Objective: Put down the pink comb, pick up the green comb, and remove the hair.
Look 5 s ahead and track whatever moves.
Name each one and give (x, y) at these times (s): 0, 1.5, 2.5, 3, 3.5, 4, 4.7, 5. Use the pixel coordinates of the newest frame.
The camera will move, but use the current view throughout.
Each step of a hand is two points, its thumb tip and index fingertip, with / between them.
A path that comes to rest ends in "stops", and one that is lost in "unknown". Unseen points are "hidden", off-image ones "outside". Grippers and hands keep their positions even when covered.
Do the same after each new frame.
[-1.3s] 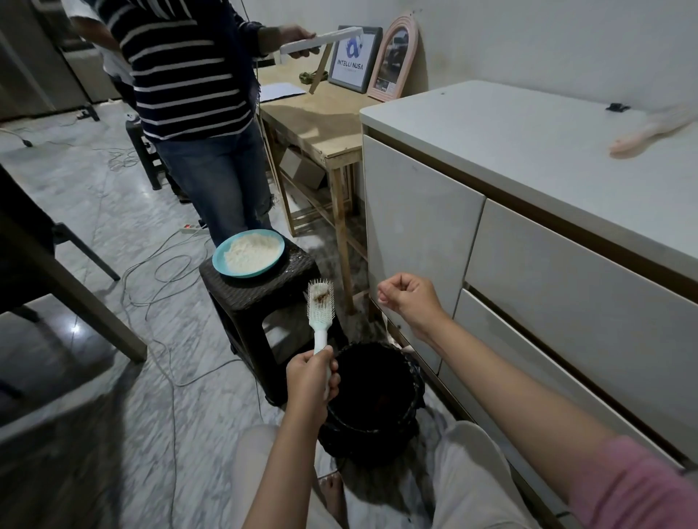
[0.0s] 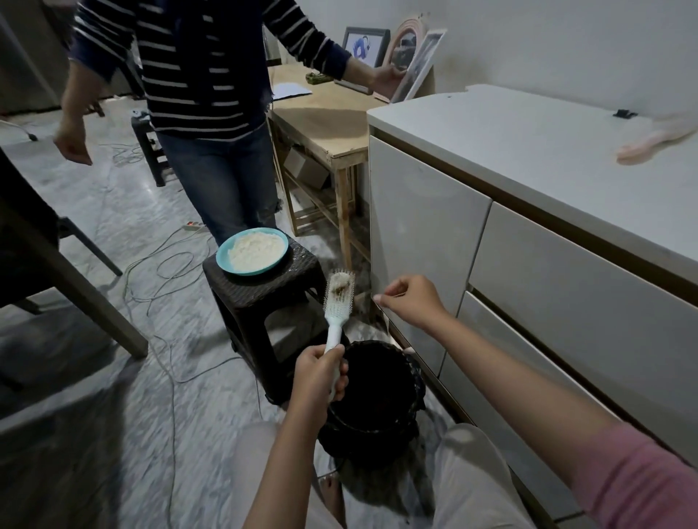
pale green hairbrush: (336, 321) (302, 339) (334, 328) (350, 326) (317, 344) (310, 347) (363, 338) (364, 340)
brown hair clump: (339, 290) (295, 312) (335, 299) hidden hidden hidden hidden hidden
left hand: (341, 347)/(339, 357) (314, 360)/(315, 365) (341, 355)/(338, 363) (356, 359)/(349, 365) (330, 368)/(332, 374) (324, 369)/(328, 377) (361, 377)/(354, 382) (362, 379)/(356, 382)
right hand: (374, 297)/(385, 296) (424, 287)/(420, 293) (387, 302)/(387, 300) (358, 298)/(362, 301) (411, 282)/(412, 290) (405, 315)/(403, 300) (358, 300)/(370, 282) (367, 287)/(373, 284)

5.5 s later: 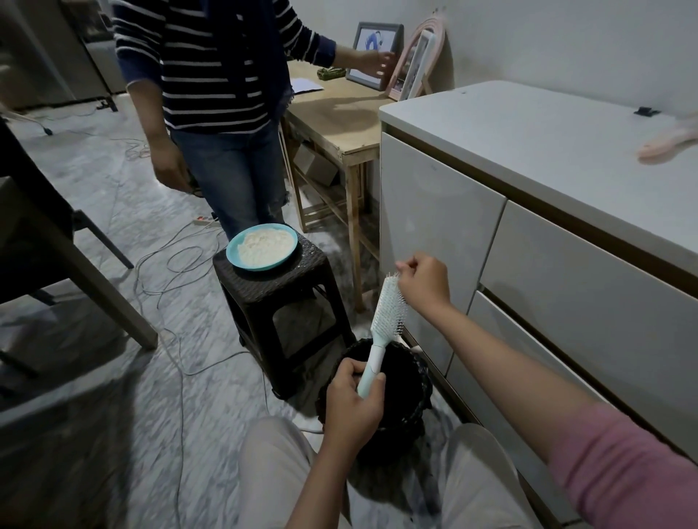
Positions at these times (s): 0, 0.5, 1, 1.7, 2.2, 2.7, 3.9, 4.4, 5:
pale green hairbrush: (381, 335) (364, 355) (328, 353) (349, 334) (358, 325) (357, 326) (325, 344) (315, 340) (351, 320)
left hand: (382, 374)/(375, 378) (365, 386)/(360, 392) (336, 382)/(338, 392) (353, 366)/(349, 370) (363, 364)/(354, 370) (364, 364)/(356, 369) (335, 372)/(335, 382) (324, 366)/(325, 377) (361, 356)/(352, 361)
right hand: (402, 263)/(404, 276) (419, 259)/(417, 269) (410, 299)/(399, 290) (359, 315)/(381, 275) (350, 302)/(372, 277) (365, 278)/(372, 275) (408, 277)/(405, 282) (403, 300)/(394, 295) (342, 293)/(368, 305)

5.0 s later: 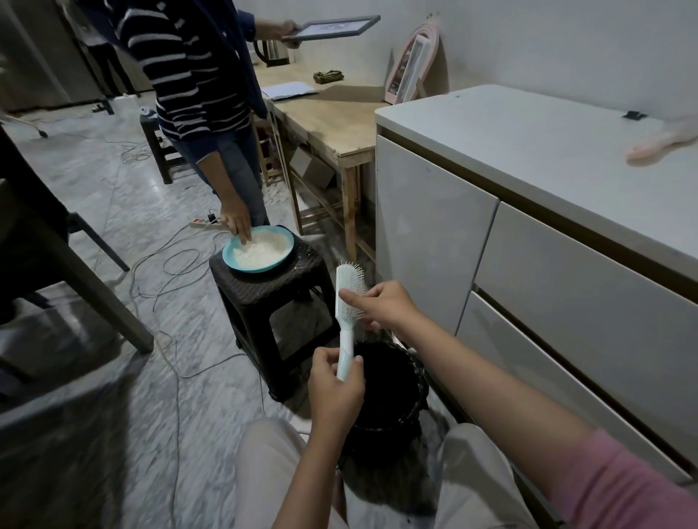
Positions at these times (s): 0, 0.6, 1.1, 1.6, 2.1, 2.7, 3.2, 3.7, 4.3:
pale green hairbrush: (347, 320) (342, 323) (340, 328) (292, 358) (304, 332) (364, 300) (449, 161) outside outside
left hand: (357, 355)/(348, 360) (348, 359)/(342, 361) (349, 354)/(347, 359) (309, 378)/(313, 388) (317, 358)/(308, 361) (367, 327)/(365, 329) (460, 187)/(447, 186) outside outside
right hand: (338, 293)/(364, 305) (354, 296)/(361, 304) (360, 287)/(363, 292) (388, 278)/(390, 281) (399, 320)/(386, 305) (373, 272)/(377, 271) (466, 128)/(469, 129) outside outside

